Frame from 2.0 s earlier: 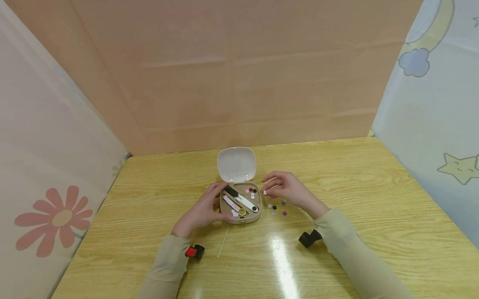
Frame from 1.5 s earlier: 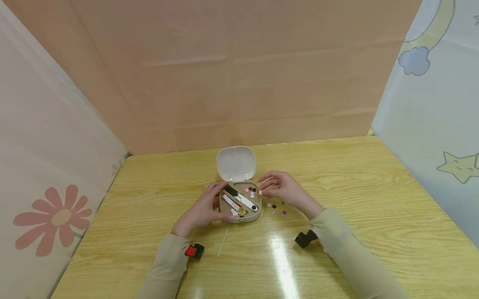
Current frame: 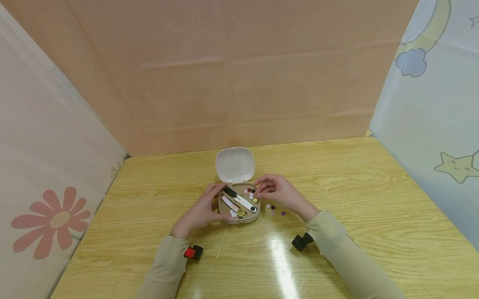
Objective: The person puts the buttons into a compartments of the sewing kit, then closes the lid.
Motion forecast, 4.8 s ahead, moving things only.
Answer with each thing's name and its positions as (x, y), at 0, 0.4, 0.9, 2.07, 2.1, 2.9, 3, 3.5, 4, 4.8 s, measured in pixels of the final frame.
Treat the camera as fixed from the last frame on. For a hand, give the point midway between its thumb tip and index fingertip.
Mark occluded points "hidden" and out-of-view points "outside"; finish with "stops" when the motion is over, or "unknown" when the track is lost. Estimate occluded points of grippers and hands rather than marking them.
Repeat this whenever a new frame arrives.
right hand: (259, 193) (261, 192) (266, 190) (284, 191) (284, 191) (286, 195) stops

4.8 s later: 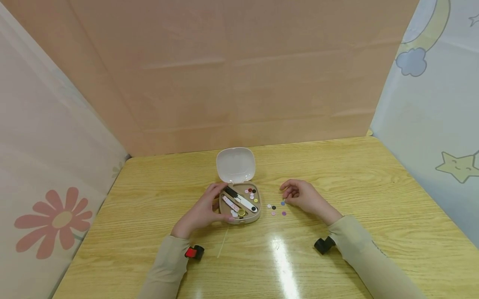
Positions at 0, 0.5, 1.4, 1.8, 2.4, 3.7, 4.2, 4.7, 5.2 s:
cream button: (284, 200) (284, 199) (284, 198) (284, 196) (284, 193) (268, 191) (261, 193) (255, 196) (254, 197)
right hand: (288, 198) (286, 199) (288, 194) (288, 193) (288, 190) (271, 185) (264, 186) (258, 189) (257, 190)

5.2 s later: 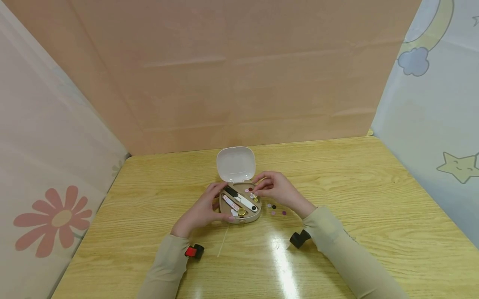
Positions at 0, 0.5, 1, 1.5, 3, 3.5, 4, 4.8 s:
right hand: (257, 190) (259, 189) (270, 188) (279, 189) (287, 199) stops

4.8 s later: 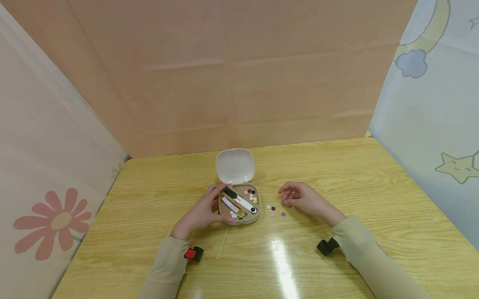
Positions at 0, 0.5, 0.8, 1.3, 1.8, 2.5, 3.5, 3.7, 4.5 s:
blue button: (284, 203) (284, 203) (283, 201) (279, 198) (273, 196) (264, 195) (255, 195) stops
right hand: (286, 201) (286, 199) (286, 198) (282, 194) (277, 191) (267, 190) (257, 189) stops

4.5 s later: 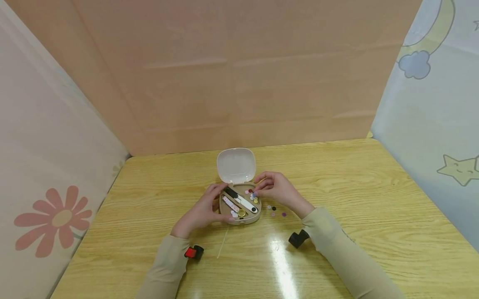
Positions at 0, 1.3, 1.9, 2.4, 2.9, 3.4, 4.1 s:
right hand: (258, 190) (260, 189) (258, 191) (257, 192) (256, 193) (259, 192) (268, 193)

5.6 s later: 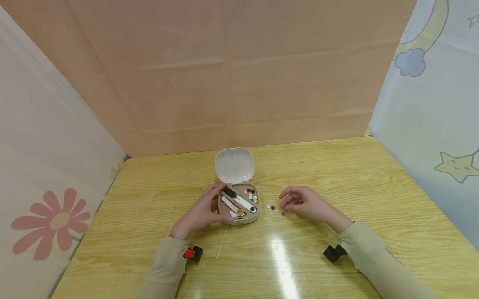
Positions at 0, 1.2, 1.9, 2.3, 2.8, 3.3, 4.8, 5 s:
purple button: (283, 213) (283, 214) (283, 214) (284, 215) (285, 214) hidden (285, 202) (281, 200)

